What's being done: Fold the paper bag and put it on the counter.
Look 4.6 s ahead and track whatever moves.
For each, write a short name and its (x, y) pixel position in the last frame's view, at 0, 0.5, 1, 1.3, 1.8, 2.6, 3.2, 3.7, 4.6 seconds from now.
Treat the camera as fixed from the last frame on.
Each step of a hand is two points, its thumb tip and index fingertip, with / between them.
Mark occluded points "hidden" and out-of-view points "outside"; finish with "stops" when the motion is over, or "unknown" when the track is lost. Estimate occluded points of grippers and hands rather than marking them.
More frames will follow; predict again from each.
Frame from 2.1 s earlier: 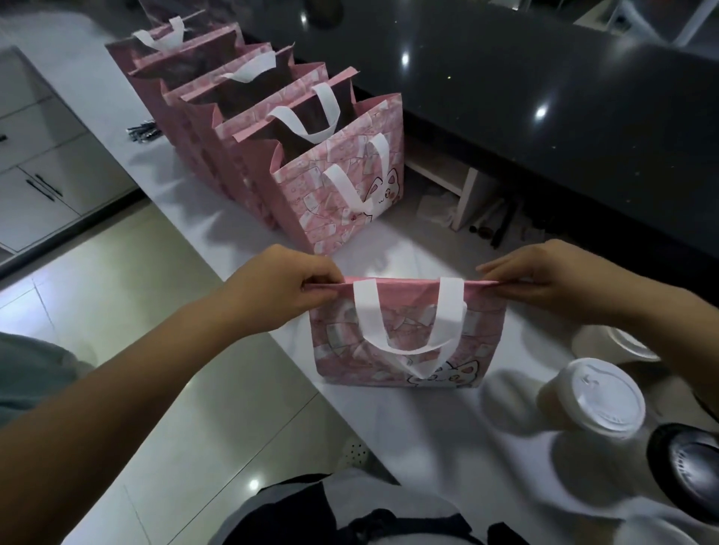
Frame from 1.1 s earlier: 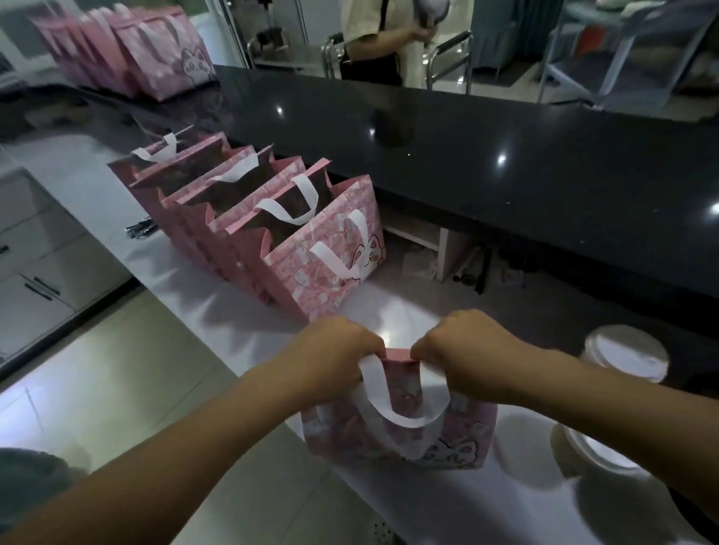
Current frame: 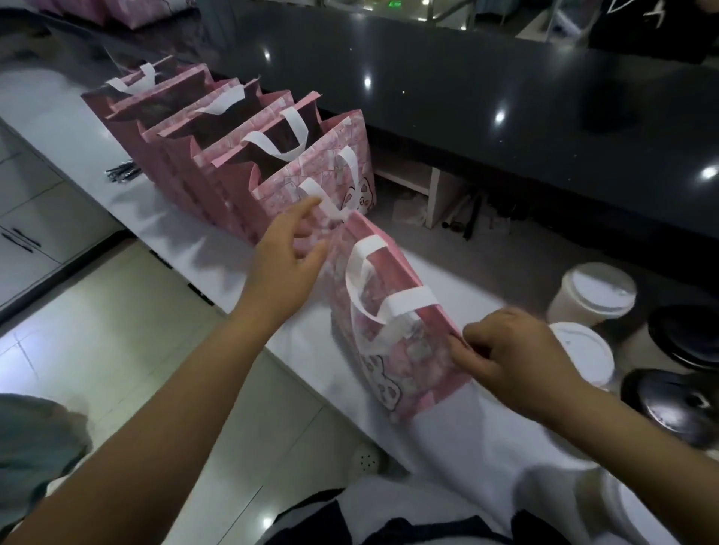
pink paper bag with white handles: (395, 320) (395, 326) (403, 326) (408, 332) (373, 310) (379, 278) (366, 274) (374, 279) (363, 292)
left hand: (326, 241)/(324, 201) (364, 414)/(346, 380) (340, 384)/(342, 382) (382, 397)/(381, 398) (285, 301)/(286, 281) (325, 314)/(328, 315) (324, 308)/(326, 290) (333, 333)/(329, 328) (361, 243)/(355, 244)
right hand: (446, 333)/(481, 363) (429, 410)/(442, 409) (450, 382)/(459, 398) (481, 360)/(478, 368) (421, 363)/(426, 363) (483, 315)/(494, 310) (363, 373)/(379, 378) (411, 380)/(409, 388) (351, 377)/(345, 377)

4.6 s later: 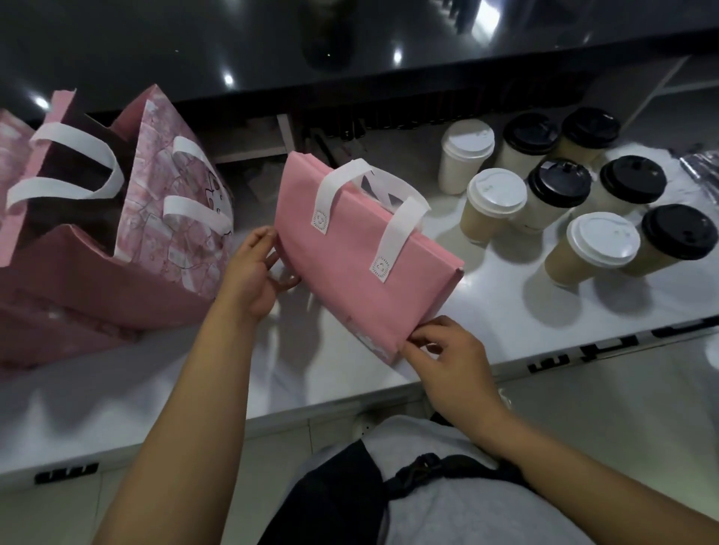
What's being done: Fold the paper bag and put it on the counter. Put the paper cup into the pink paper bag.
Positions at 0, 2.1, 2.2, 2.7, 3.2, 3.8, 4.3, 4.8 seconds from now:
pink paper bag with white handles: (362, 256) outside outside outside outside outside stops
pink paper bag with white handles: (118, 219) (118, 219) (118, 219) (118, 219) (118, 219) (118, 219) (118, 219) (185, 228)
left hand: (281, 233)/(280, 236) (407, 47)/(448, 40) outside outside outside (529, 156)/(487, 78) (65, 239)/(22, 194) (29, 194)/(58, 163)
right hand: (400, 342)/(396, 346) outside outside outside outside (579, 94)/(556, 41) (228, 244)/(182, 202) (208, 194)/(201, 189)

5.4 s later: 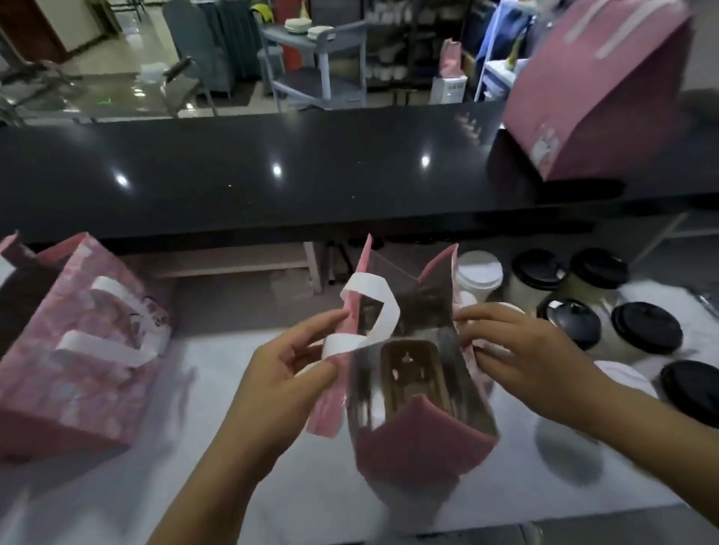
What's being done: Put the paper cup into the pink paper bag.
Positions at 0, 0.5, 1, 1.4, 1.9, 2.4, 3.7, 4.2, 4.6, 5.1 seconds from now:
pink paper bag with white handles: (404, 365) (394, 371) (391, 371) (405, 369) (423, 373) (440, 374) (368, 349) (354, 353) (339, 355) (350, 372)
white paper cup with white lid: (477, 275) (476, 277) (462, 282) (503, 251) (433, 304) (400, 353) (354, 339) stops
brown paper cup with white lid: (506, 312) (506, 312) (506, 312) (506, 312) (506, 312) (506, 312) (506, 312) (492, 337) (489, 293) (368, 349)
left hand: (336, 355)/(348, 313) (399, 371)/(408, 328) (470, 362)/(438, 282) (411, 317)/(401, 241) (344, 304)/(328, 261) (313, 312)/(302, 267) (283, 300)/(295, 306) (343, 368)/(344, 340) (347, 387)/(349, 340) (371, 451)/(304, 318)
right hand: (471, 353)/(459, 347) (505, 284)/(484, 251) (480, 292)/(457, 258) (509, 274)/(495, 222) (433, 335)/(403, 260) (397, 358)/(380, 323) (392, 277)/(378, 257) (501, 350)/(467, 314) (501, 316)/(460, 270) (389, 393)/(313, 336)

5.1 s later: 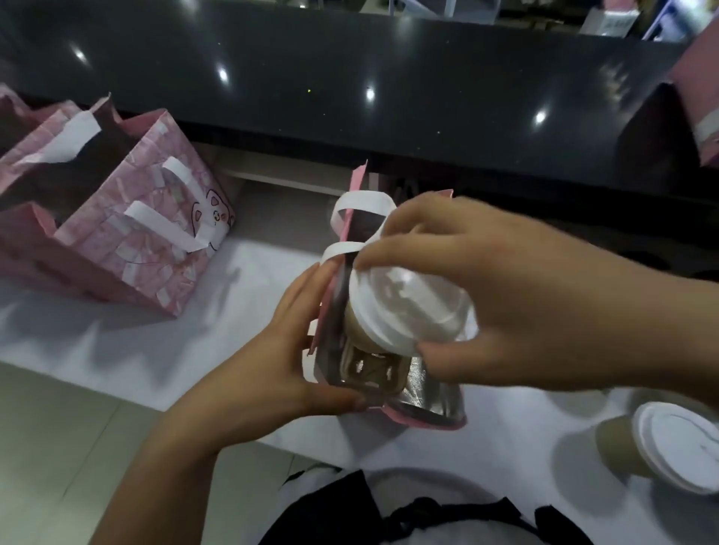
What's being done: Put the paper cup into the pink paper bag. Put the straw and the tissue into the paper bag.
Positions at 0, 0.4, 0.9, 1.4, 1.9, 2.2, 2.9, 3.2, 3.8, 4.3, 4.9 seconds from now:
pink paper bag with white handles: (382, 320) (400, 304) (423, 300) (437, 310) (427, 312) outside stops
brown paper cup with white lid: (404, 306) (373, 350) (372, 365) (390, 359) hidden hidden hidden hidden hidden hidden hidden
left hand: (375, 407)/(346, 251) (342, 418)/(309, 252) (335, 416)/(311, 250) (324, 408)/(316, 254) (319, 407)/(352, 289) outside/(602, 407) outside outside outside outside outside
right hand: (413, 360)/(346, 272) (378, 363)/(335, 322) (364, 375)/(332, 333) (388, 369)/(353, 326) (425, 337)/(410, 309) outside outside outside outside outside outside

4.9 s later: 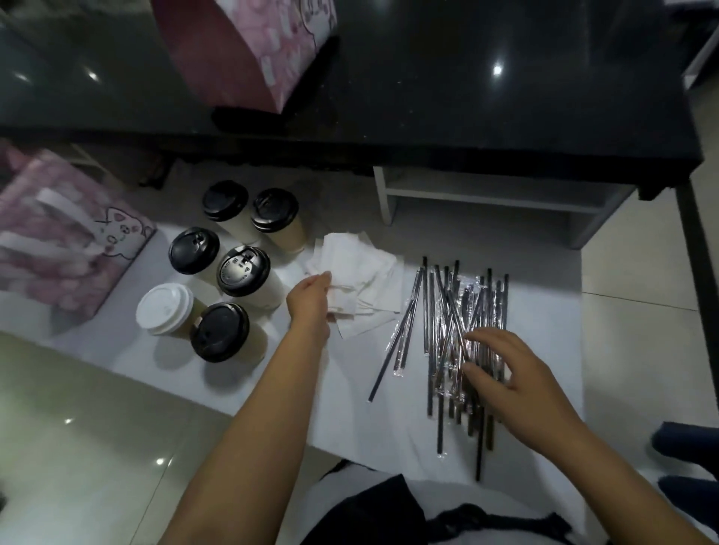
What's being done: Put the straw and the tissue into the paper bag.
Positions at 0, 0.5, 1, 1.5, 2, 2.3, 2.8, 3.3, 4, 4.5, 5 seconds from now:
white tissue: (344, 263) (362, 279) (465, 331) (457, 335) (458, 329) (471, 338) (479, 360) (451, 349) (456, 376) (447, 376) (445, 389)
white tissue: hidden hidden (345, 275) (345, 275) (345, 275) (345, 275) (345, 275) (345, 275) (343, 275) (337, 291) (380, 377)
left hand: (330, 275)/(329, 279) (356, 300)/(350, 275) (435, 338)/(444, 320) (461, 352)/(464, 345) (412, 313)/(425, 313) (438, 345)/(431, 319) (470, 340)/(469, 330) (445, 342)/(450, 320) (346, 311)/(330, 284) (322, 301)/(324, 294) (349, 353)/(362, 353)
right hand: (465, 365)/(459, 336) (475, 343)/(469, 315) (497, 332)/(478, 313) (480, 336)/(461, 332) (496, 344)/(475, 341) (512, 343)/(492, 323) (492, 356)/(474, 338) (477, 357)/(496, 307) (472, 374)/(470, 373) (466, 377)/(465, 373) (456, 392)/(454, 387)

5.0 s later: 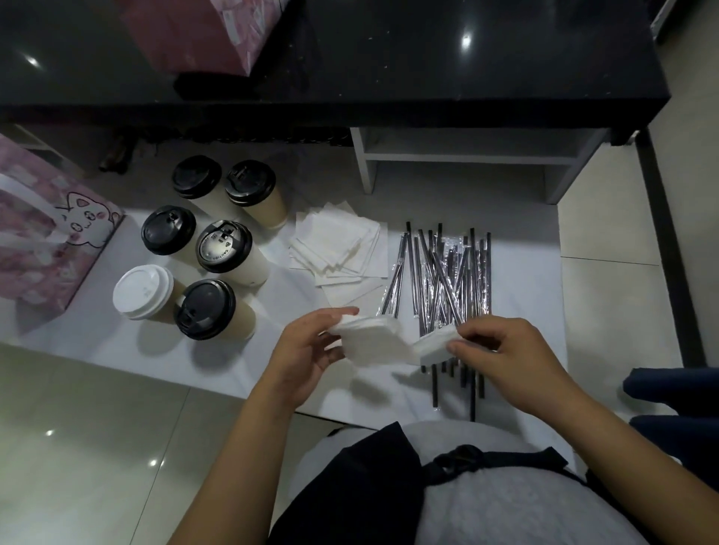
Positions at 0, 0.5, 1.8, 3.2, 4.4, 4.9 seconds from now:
white tissue: (437, 344) (407, 392) (427, 354) (435, 377) (461, 360) (475, 368)
white tissue: (373, 339) (388, 336) (413, 309) (421, 320) (460, 352) (475, 358)
black straw in clear wrapper: (389, 290) (389, 290) hidden hidden (377, 305) (394, 282)
left hand: (340, 318)/(353, 317) (357, 319)/(368, 318) (389, 303)/(372, 247) (407, 319)/(411, 317) (364, 340)/(366, 316) (378, 319)/(384, 307)
right hand: (448, 344)/(445, 339) (434, 378)/(435, 375) (442, 352)/(445, 352) (459, 354)/(458, 347) (485, 358)/(480, 363) (503, 373)/(496, 374)

